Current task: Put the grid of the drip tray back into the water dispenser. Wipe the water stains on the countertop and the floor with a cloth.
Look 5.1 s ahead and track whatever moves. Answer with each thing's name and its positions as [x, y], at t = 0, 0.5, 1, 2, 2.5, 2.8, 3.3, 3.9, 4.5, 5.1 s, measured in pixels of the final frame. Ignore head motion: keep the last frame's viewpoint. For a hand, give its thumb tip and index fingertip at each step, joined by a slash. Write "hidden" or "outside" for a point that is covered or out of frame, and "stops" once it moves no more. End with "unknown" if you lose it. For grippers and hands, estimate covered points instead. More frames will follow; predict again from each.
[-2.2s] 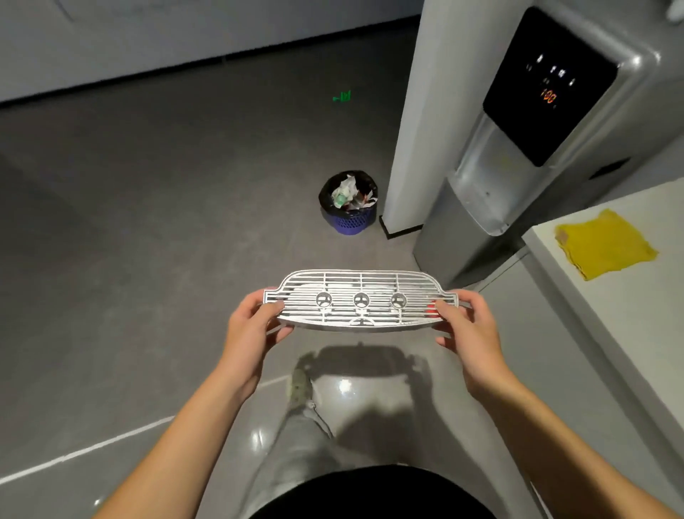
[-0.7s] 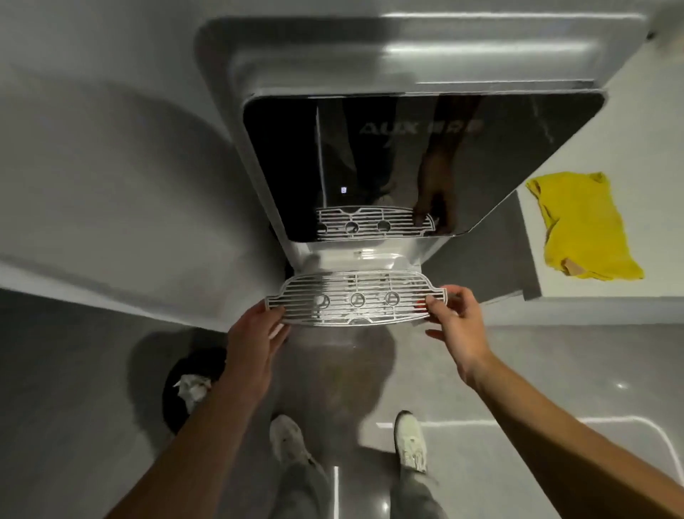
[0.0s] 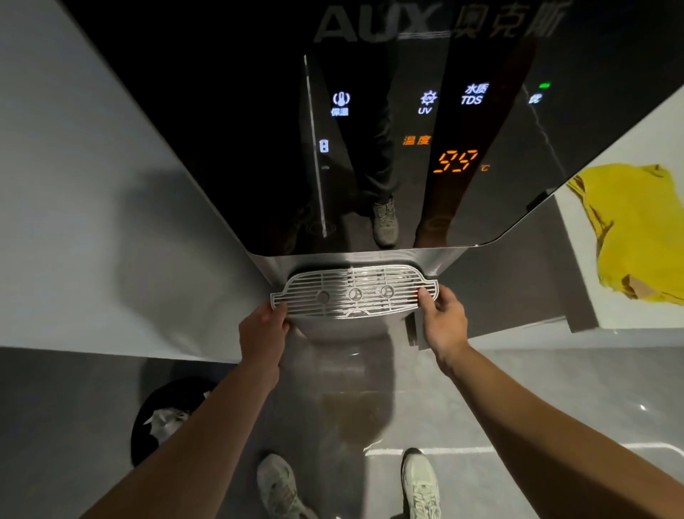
silver drip tray grid: [355, 292] [357, 291] [357, 288] [331, 286] [331, 286] hidden hidden hidden hidden hidden
yellow cloth: [637, 231] [637, 231] [637, 231] [653, 247] outside outside outside outside outside outside
left hand: [282, 307]/[288, 307] [283, 306]/[289, 320] [282, 300]/[289, 313] [672, 314]/[645, 274] outside outside outside outside outside outside
right hand: [425, 289]/[425, 285] [427, 284]/[427, 282] [425, 283]/[426, 282] [677, 269]/[671, 247] outside outside outside outside outside outside

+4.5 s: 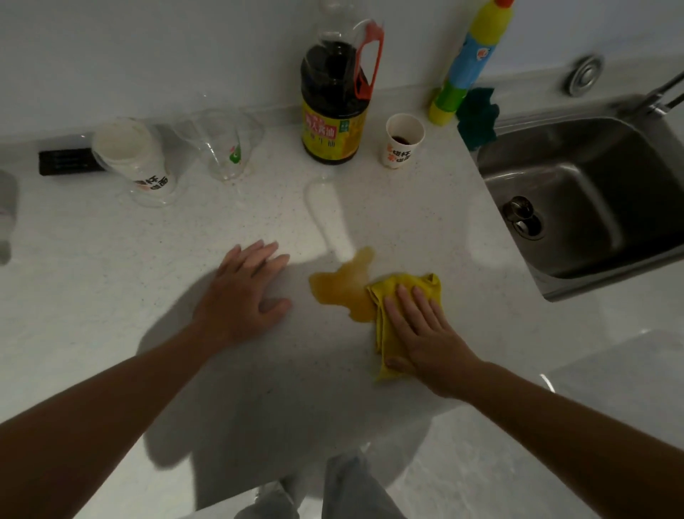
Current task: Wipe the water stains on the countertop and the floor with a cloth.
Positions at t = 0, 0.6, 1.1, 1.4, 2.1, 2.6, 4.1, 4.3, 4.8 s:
yellow cloth: [402, 318] [385, 261] [350, 239] [357, 290] [340, 312] [311, 254] [270, 263] [294, 337] [276, 301]
left hand: [287, 299]/[282, 254] [268, 284]/[260, 247] [260, 278]/[260, 248] [267, 281]/[261, 245] [216, 324]/[202, 278] [218, 323]/[202, 277] [157, 323]/[133, 275] [156, 324]/[134, 277] [121, 337]/[94, 288]
right hand: [385, 359]/[391, 299] [352, 280]/[379, 233] [368, 277]/[326, 226] [373, 338]/[336, 278] [291, 344]/[335, 280] [310, 304]/[280, 241] [268, 310]/[240, 258] [288, 398]/[263, 331] [214, 341]/[262, 281]

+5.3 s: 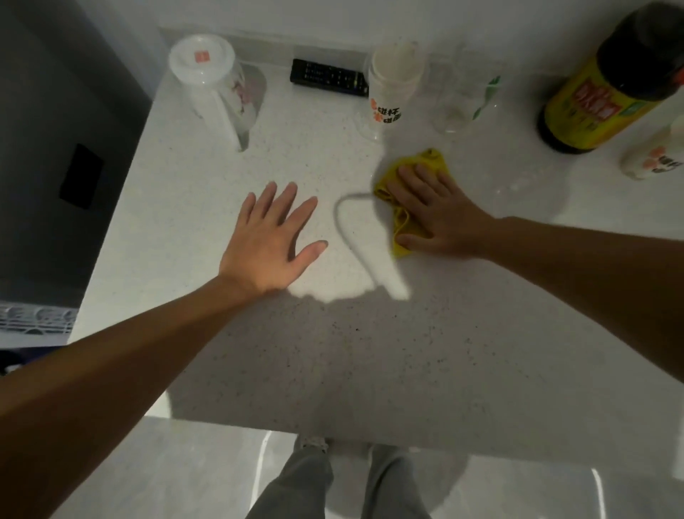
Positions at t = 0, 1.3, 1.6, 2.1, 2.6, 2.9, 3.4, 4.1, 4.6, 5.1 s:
yellow cloth: [411, 197] outside outside [129, 488] [202, 435] [207, 432] [199, 379] [188, 437] [186, 376] [167, 383]
left hand: [321, 240]/[310, 196] outside outside [77, 464]/[81, 458] [132, 424]/[132, 408] [133, 426]/[132, 407] [127, 438]/[122, 400] stops
right hand: [398, 237]/[393, 180] outside outside [122, 491]/[138, 486] [199, 441]/[208, 428] [187, 450]/[213, 414] [196, 404]/[195, 364] [156, 460]/[194, 436] [164, 388]/[194, 361] [186, 401]/[156, 378]

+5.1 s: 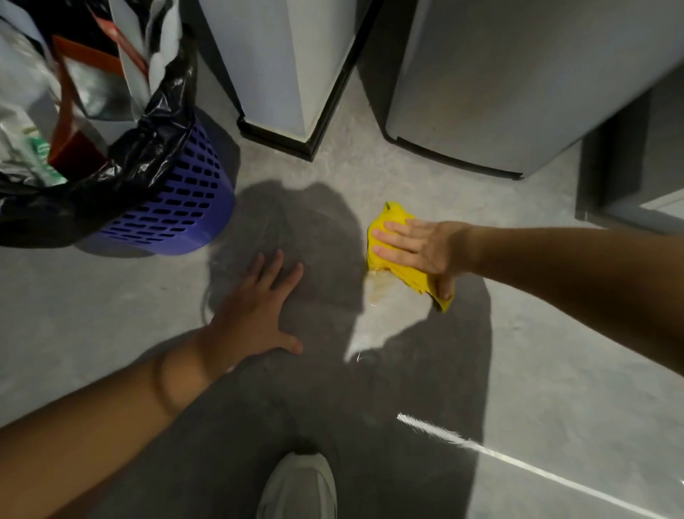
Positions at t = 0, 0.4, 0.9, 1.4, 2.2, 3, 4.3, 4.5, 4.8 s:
yellow cloth: [404, 254] [432, 378] [391, 297] [370, 245] [420, 399] [365, 292] [359, 322] [441, 400] [463, 443]
left hand: [305, 354]/[300, 261] [276, 359]/[282, 261] [275, 357]/[272, 262] [273, 358]/[273, 262] [273, 359]/[272, 262] [276, 355]/[274, 261] stops
right hand: [443, 304]/[377, 239] [431, 476]/[425, 365] [329, 297]/[411, 278] [378, 306]/[352, 223] [354, 426]/[430, 373] [381, 350]/[352, 274] [352, 386]/[346, 303] [427, 469]/[428, 378] [407, 470]/[464, 417]

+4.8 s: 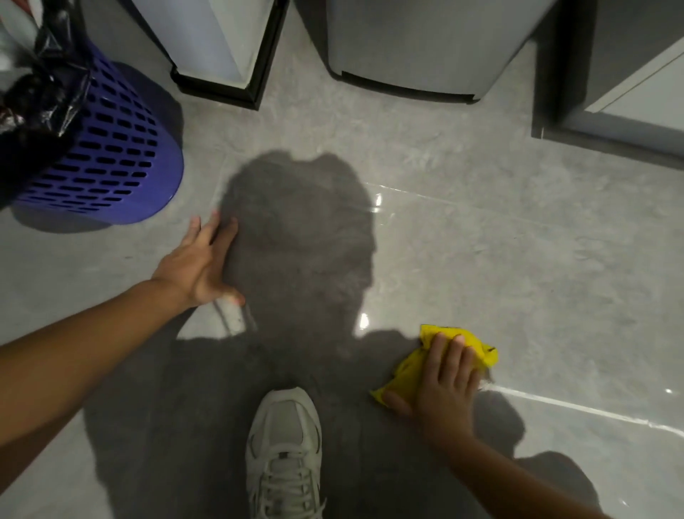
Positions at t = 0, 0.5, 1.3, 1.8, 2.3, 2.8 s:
yellow cloth: [434, 364] [317, 230] hidden hidden hidden hidden
right hand: [383, 394]/[436, 343] [302, 246]/[312, 229] unknown

